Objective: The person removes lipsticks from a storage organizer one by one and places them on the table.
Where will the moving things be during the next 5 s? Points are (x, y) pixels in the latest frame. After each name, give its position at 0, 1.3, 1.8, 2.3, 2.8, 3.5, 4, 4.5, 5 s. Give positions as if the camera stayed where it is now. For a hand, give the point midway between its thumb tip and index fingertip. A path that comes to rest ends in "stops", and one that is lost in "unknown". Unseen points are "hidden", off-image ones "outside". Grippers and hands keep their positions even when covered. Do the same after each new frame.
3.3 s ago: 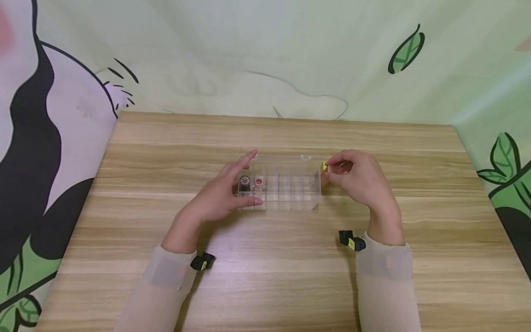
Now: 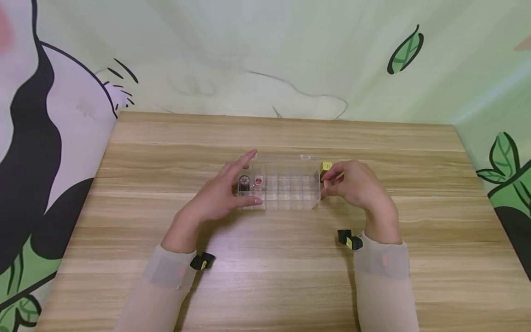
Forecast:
right hand: (317, 184) (315, 175) (310, 172) (305, 171) (302, 170) stops

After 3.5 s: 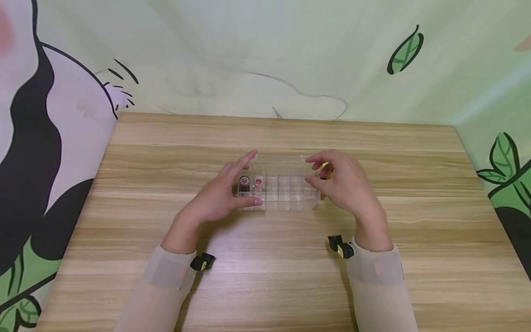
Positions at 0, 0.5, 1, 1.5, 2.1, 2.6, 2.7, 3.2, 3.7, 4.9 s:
right hand: (301, 170) (300, 170) (301, 169) (301, 169) (300, 170) (300, 170) (300, 170) (300, 170) (298, 171) (281, 169)

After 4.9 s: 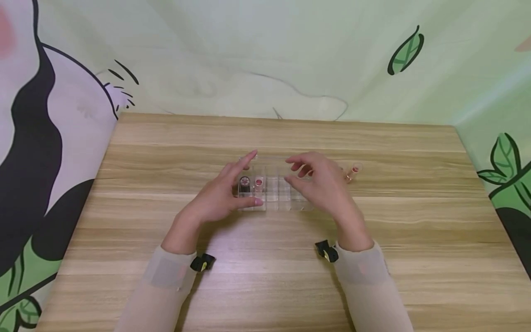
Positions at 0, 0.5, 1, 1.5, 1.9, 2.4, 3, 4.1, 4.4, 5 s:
pink lipstick with clear cap: (259, 184) (259, 184) (259, 184) (259, 184) (259, 184) (259, 185) (259, 184) (261, 179) (265, 175) (273, 168)
right hand: (282, 170) (272, 172) (267, 173) (260, 175) (256, 177) (253, 179) (255, 178) (259, 170) (263, 167) (273, 164)

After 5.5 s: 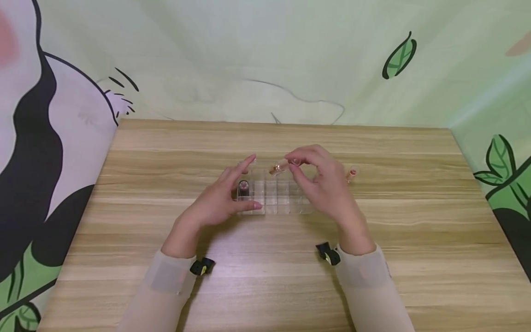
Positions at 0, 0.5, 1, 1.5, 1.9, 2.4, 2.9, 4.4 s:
pink lipstick with clear cap: (283, 166) (297, 163) (307, 163) (316, 163) (323, 163) (337, 166) (345, 173) (337, 189)
right hand: (284, 164) (298, 160) (307, 157) (314, 156) (320, 157) (333, 159) (339, 166) (332, 184)

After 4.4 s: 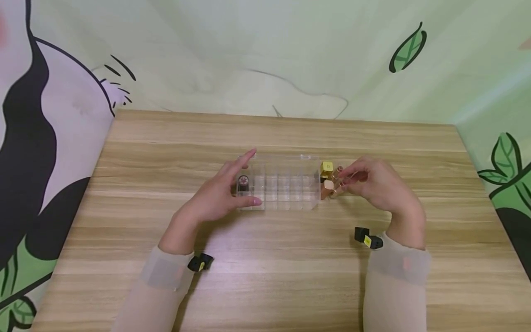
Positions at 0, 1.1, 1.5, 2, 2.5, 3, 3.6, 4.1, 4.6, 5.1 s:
right hand: (334, 181) (332, 181) (329, 179) (318, 179) (306, 178) (292, 177) (278, 177) (266, 177) (260, 175) (253, 178)

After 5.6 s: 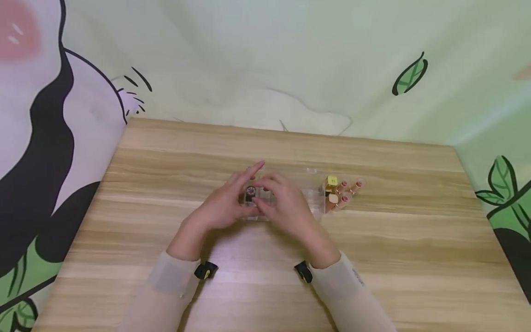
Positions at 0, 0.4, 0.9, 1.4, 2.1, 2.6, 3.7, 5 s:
black lipstick: (250, 194) (250, 194) (252, 193) (254, 192) (265, 183) (274, 180) (308, 180) (347, 182)
right hand: (251, 190) (248, 190) (250, 188) (253, 186) (266, 177) (276, 173) (307, 172) (347, 174)

